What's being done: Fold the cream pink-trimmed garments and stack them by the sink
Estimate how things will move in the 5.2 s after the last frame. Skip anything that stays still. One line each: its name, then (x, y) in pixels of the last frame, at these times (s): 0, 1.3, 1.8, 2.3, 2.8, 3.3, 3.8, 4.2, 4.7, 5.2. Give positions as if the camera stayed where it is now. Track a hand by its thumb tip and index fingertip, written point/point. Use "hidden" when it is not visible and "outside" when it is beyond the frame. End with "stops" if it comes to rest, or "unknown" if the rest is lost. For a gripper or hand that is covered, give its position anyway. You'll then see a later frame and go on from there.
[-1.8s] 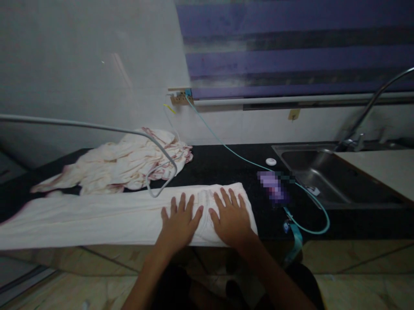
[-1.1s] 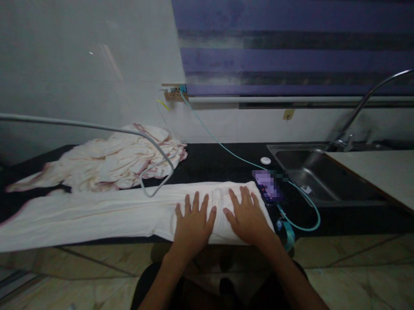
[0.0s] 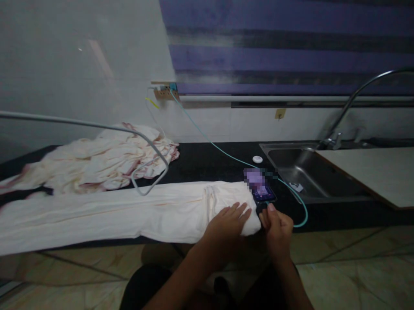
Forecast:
cream pink-trimmed pants: (146, 214) (120, 225) (127, 224) (127, 223) (113, 228) (128, 224) (134, 222) (130, 222) (154, 225) (169, 221)
right hand: (269, 207)/(272, 230) (237, 190)/(238, 169) (196, 193)/(202, 172) (178, 215)/(184, 194) (180, 221)/(176, 212) (233, 220)/(226, 204) (229, 224)/(222, 211) (229, 223)/(222, 213) (245, 212)/(242, 201) (266, 199)/(258, 194)

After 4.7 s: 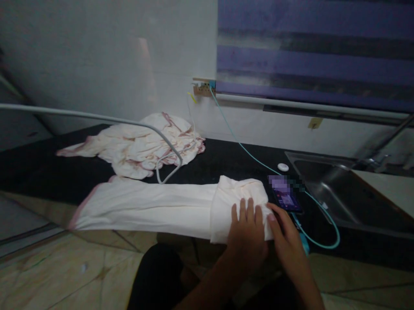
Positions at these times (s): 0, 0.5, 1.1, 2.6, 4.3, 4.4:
cream pink-trimmed pants: (181, 208) (194, 208) (202, 213) (227, 208) (193, 203) (190, 202)
left hand: (269, 241)/(260, 207) (273, 227)/(279, 204) (186, 208)/(184, 196) (145, 178)/(146, 169) (197, 177)/(204, 179) unknown
right hand: (272, 216)/(267, 205) (295, 208)/(284, 201) (295, 214)/(284, 206) (326, 208)/(320, 202) (206, 200)/(212, 184) (202, 198)/(210, 183)

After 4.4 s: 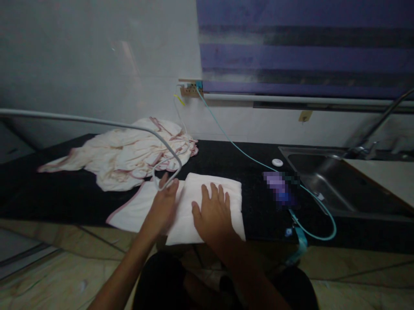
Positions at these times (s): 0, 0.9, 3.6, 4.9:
cream pink-trimmed pants: (184, 209) (211, 211) (231, 229) (223, 214)
right hand: (196, 204)/(204, 187) (229, 192)/(220, 189) (275, 287)/(261, 275) (234, 245)/(220, 232)

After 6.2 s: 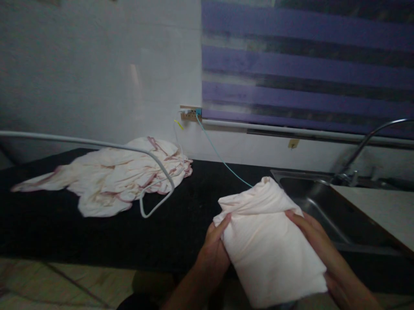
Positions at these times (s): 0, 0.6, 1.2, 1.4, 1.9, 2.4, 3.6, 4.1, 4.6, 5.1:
cream pink-trimmed pants: (268, 241) (260, 168) (255, 169) (253, 167) (252, 171) (258, 171) stops
cream pink-trimmed pants: hidden hidden hidden hidden hidden hidden hidden hidden (170, 171) (189, 184)
left hand: (231, 213)/(235, 208) (253, 153)/(246, 151) (257, 173)/(255, 166) (261, 182)/(262, 173) (228, 199)/(228, 190) (222, 199)/(226, 190) unknown
right hand: (284, 212)/(278, 211) (269, 162)/(271, 163) (258, 171)/(258, 166) (256, 172)/(256, 168) (257, 170)/(256, 164) (219, 191)/(217, 190) (223, 198)/(225, 190) (223, 198)/(225, 190) (223, 197)/(225, 190) (219, 183)/(214, 192)

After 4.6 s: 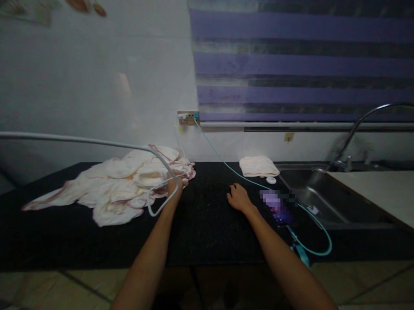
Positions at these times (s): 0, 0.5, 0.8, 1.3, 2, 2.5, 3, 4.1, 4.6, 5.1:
cream pink-trimmed pants: (176, 175) (195, 185) (195, 186) (206, 185) (215, 196) (210, 198) (216, 193) (209, 218) (208, 224) (209, 216)
left hand: (188, 172)/(187, 175) (223, 196)/(218, 205) (219, 193)/(214, 201) (212, 181)/(210, 180) (217, 186)/(213, 193) (214, 184)/(214, 192) (224, 202)/(218, 198) (264, 251)/(251, 263) (255, 257)/(247, 235) (266, 261)/(260, 249)
right hand: (228, 195)/(229, 188) (223, 181)/(219, 190) (218, 187)/(218, 194) (229, 178)/(228, 182) (232, 177)/(235, 184) (213, 196)/(214, 187) (241, 179)/(238, 177) (253, 197)/(249, 200) (237, 214)/(238, 212) (241, 203)/(236, 196)

